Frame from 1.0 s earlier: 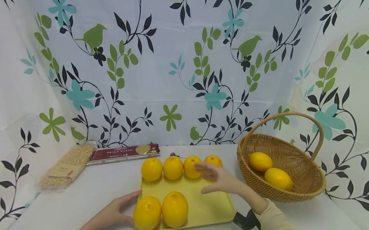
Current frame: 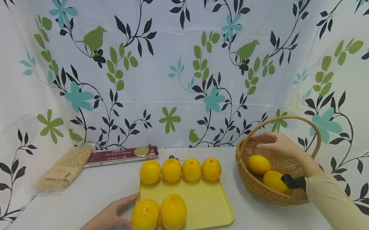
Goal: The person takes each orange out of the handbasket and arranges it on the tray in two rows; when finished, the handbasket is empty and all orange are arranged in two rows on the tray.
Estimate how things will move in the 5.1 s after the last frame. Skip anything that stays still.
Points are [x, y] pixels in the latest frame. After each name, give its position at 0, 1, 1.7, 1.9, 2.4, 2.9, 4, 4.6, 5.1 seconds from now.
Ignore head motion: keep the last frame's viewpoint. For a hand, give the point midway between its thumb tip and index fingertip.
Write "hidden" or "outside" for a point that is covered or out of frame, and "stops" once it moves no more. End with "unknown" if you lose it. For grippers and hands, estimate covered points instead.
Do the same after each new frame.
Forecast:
orange: [259, 165] [259, 164] [258, 162] [258, 161] [258, 157] [259, 155] [246, 169] [216, 193] [204, 206]
right hand: [253, 140] [249, 160] [253, 162] [252, 161] [253, 157] [255, 154] [242, 167] [214, 189] [202, 200]

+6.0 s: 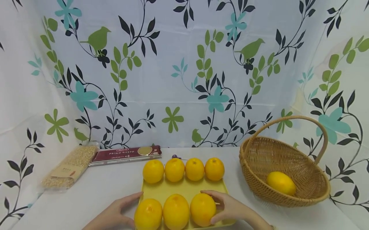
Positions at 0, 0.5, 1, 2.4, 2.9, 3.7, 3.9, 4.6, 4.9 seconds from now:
orange: [281, 184] [281, 184] [281, 184] [281, 188] [282, 188] [280, 180] [277, 175] [275, 165] [275, 164]
right hand: [202, 203] [203, 202] [225, 174] [268, 172] [272, 180] [270, 175] [268, 171] [269, 161] [269, 161]

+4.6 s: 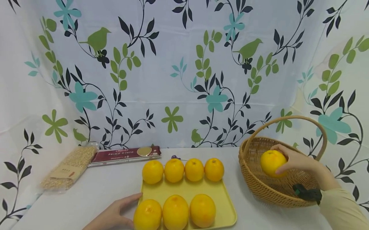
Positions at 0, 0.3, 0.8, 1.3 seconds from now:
orange: [274, 164] [275, 163] [258, 174] [237, 190]
right hand: [269, 160] [269, 159] [254, 170] [234, 188]

